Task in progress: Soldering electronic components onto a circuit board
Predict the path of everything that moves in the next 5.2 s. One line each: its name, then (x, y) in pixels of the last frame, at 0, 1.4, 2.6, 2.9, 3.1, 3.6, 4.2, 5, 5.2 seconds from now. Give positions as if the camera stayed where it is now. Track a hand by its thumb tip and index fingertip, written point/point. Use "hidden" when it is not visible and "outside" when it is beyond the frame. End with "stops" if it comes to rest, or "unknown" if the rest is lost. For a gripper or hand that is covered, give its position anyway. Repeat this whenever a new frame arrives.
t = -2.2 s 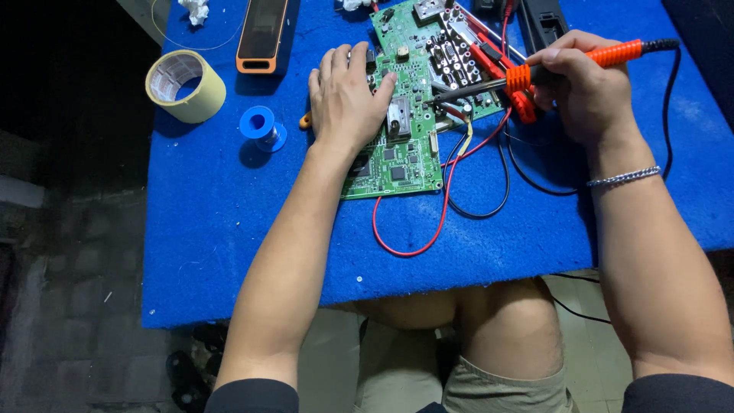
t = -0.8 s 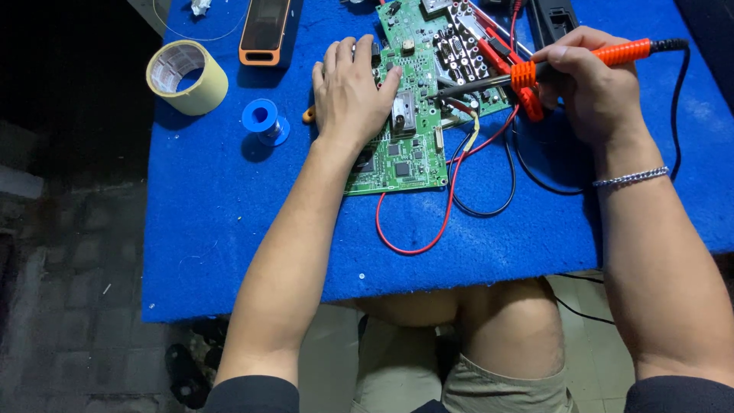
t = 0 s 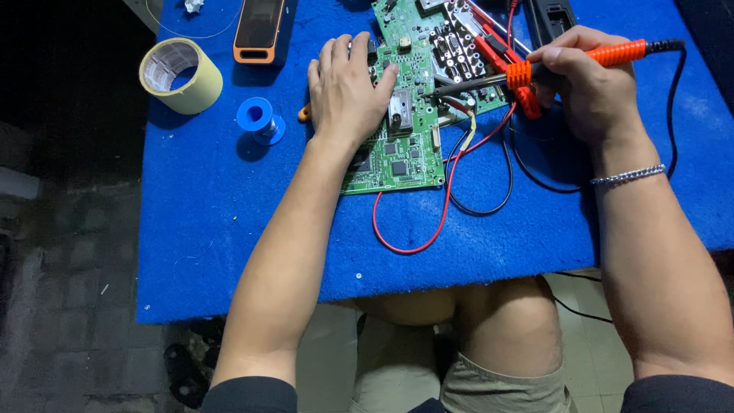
orange and black soldering iron: (548, 69) outside stops
red utility knife: (500, 67) (500, 67) (481, 74) (489, 56) (484, 61) (487, 56) (488, 67) (481, 73) (482, 77)
right hand: (546, 56)/(540, 60) outside (470, 94)/(458, 71) (473, 67)/(470, 54) (468, 79)/(463, 65) (470, 70)/(462, 42) (455, 88)/(452, 65) (454, 92)/(449, 71) (456, 98)/(450, 76)

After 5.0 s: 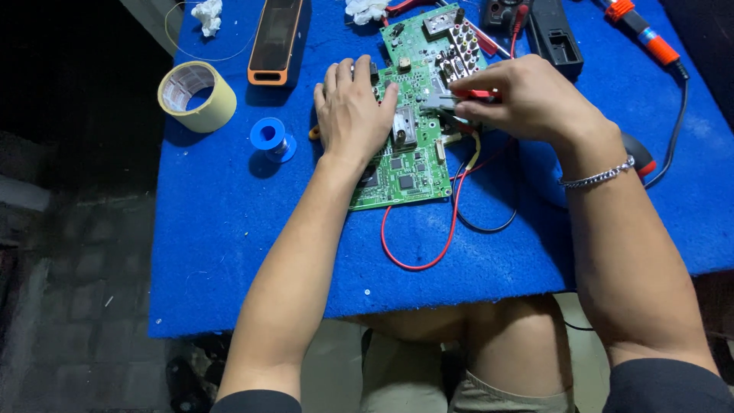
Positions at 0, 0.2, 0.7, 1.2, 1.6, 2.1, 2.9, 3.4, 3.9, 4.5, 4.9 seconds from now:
right hand: (460, 112)/(455, 92) (462, 118)/(455, 97) (464, 106)/(453, 84) (462, 106)/(454, 86) (462, 107)/(454, 88) (466, 103)/(454, 83) (454, 104)/(452, 92) (461, 98)/(452, 76) (452, 97)/(440, 85) (447, 95)/(441, 76) (447, 95)/(444, 78)

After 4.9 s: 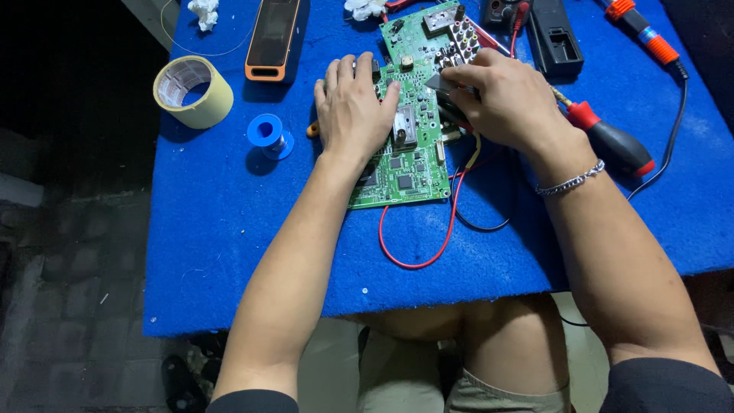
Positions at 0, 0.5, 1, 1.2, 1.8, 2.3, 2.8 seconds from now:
red utility knife: (476, 89) (476, 92) (519, 59) (538, 60) (544, 94) stops
green circuit board with black chips: (396, 138) (396, 138) (391, 134) (382, 132) (377, 136) (373, 134) (363, 141)
pair of multimeter probes with red and black leads: (454, 112) (454, 112) (454, 112) (454, 112) (446, 102) (443, 94) (439, 97)
left hand: (396, 82)/(367, 55) (396, 82)/(368, 55) (392, 81)/(361, 54) (373, 79)/(339, 53) (368, 84)/(341, 55) (353, 92)/(340, 58) (397, 89)/(391, 71)
right hand: (447, 92)/(444, 75) (442, 98)/(441, 86) (491, 60)/(494, 31) (526, 58)/(528, 33) (437, 106)/(452, 93) (438, 106)/(463, 92) (461, 84)/(469, 86)

